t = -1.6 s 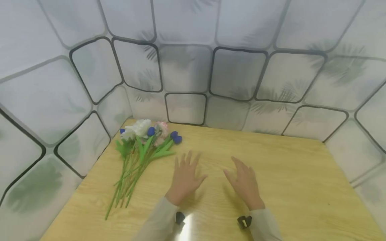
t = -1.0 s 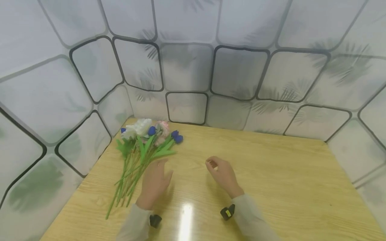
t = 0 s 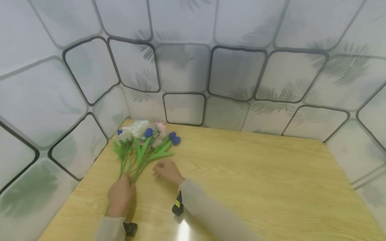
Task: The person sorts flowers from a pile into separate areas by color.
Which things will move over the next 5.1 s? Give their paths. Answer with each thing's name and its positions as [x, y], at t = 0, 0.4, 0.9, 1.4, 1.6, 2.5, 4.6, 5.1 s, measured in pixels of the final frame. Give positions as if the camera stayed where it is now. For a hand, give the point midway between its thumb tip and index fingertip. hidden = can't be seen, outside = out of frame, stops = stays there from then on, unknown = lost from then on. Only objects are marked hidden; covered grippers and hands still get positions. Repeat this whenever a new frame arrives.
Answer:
blue tulip: [141, 157] [141, 157] [148, 162] [149, 157] [152, 151] [227, 146] [313, 171] [313, 172]
left hand: [131, 182] [134, 187] [149, 188] [152, 183] [156, 179] [229, 174] unknown
right hand: [154, 169] [149, 171] [147, 173] [149, 168] [153, 163] [224, 156] [310, 181] [310, 176]

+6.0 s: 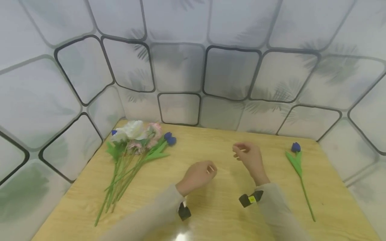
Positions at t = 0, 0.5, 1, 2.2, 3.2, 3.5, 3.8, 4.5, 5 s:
pale peach-pink peony stem: [145, 151] [145, 151] [145, 151] [143, 153] [141, 150] [140, 149] [138, 146] [139, 141] [161, 136]
left hand: [216, 171] [156, 158] [126, 165] [132, 174] [135, 175] [135, 173] [137, 170] [143, 164] [165, 158]
right hand: [233, 146] [183, 148] [152, 153] [139, 168] [136, 165] [136, 164] [137, 161] [140, 154] [161, 149]

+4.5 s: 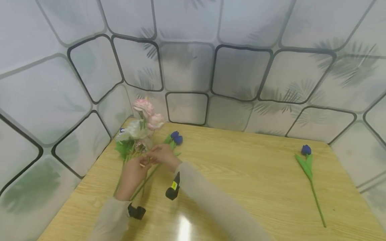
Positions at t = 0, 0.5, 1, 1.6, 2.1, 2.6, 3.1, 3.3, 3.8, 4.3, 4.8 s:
pale peach-pink peony stem: [147, 139] [169, 135] [205, 135] [249, 146] [276, 159] [283, 169] [283, 169] [285, 171] [288, 173] [275, 172] [275, 172]
left hand: [150, 162] [172, 158] [205, 159] [249, 170] [274, 180] [283, 188] [284, 192] [284, 194] [284, 194] [280, 189] [257, 178]
right hand: [148, 153] [168, 148] [203, 148] [247, 158] [273, 169] [282, 176] [284, 179] [285, 181] [286, 181] [286, 170] [255, 153]

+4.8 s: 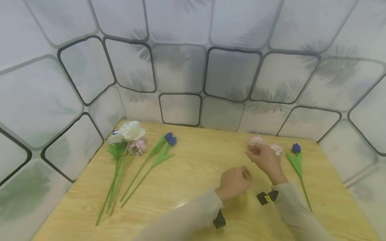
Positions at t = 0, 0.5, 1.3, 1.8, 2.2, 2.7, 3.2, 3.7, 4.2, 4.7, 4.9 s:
white flower stem: [125, 151] [125, 151] [125, 151] [125, 152] [126, 152] [126, 154] [126, 154] [130, 151] [147, 144] [185, 141] [200, 140]
left hand: [250, 176] [196, 169] [124, 177] [118, 181] [118, 182] [121, 183] [125, 181] [129, 186] [149, 177] [186, 173] [200, 172]
right hand: [247, 152] [204, 148] [147, 161] [127, 171] [124, 174] [122, 178] [126, 174] [129, 166] [146, 157] [184, 154] [199, 153]

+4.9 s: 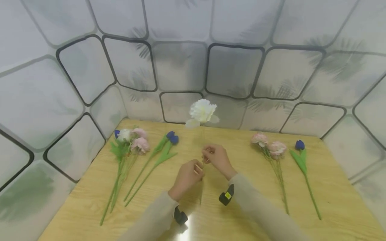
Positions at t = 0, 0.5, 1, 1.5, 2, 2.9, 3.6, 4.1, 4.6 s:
white flower stem: [202, 139] [231, 145] [239, 150] [239, 152] [239, 153] [239, 154] [232, 154] stops
left hand: [203, 171] [230, 173] [240, 178] [238, 179] [239, 178] [236, 174] [210, 164] [159, 164] [122, 178]
right hand: [202, 152] [229, 155] [238, 159] [238, 161] [239, 162] [238, 161] [217, 145] [169, 151] [137, 163]

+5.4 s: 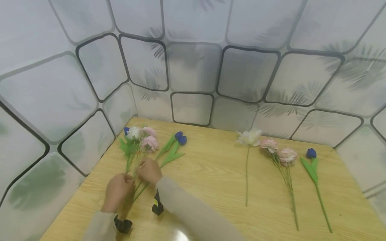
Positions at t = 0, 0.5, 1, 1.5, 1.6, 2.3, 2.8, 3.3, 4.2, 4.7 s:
pink peony stem with bud: [139, 161] [139, 159] [140, 153] [152, 142] [156, 139] [204, 135] [254, 146] [280, 158] [282, 169] [283, 171]
left hand: [132, 181] [136, 180] [138, 176] [151, 165] [156, 163] [205, 160] [250, 171] [276, 182] [280, 192] [283, 194]
right hand: [138, 168] [138, 166] [138, 161] [150, 152] [155, 149] [205, 147] [251, 156] [278, 166] [283, 179] [283, 178]

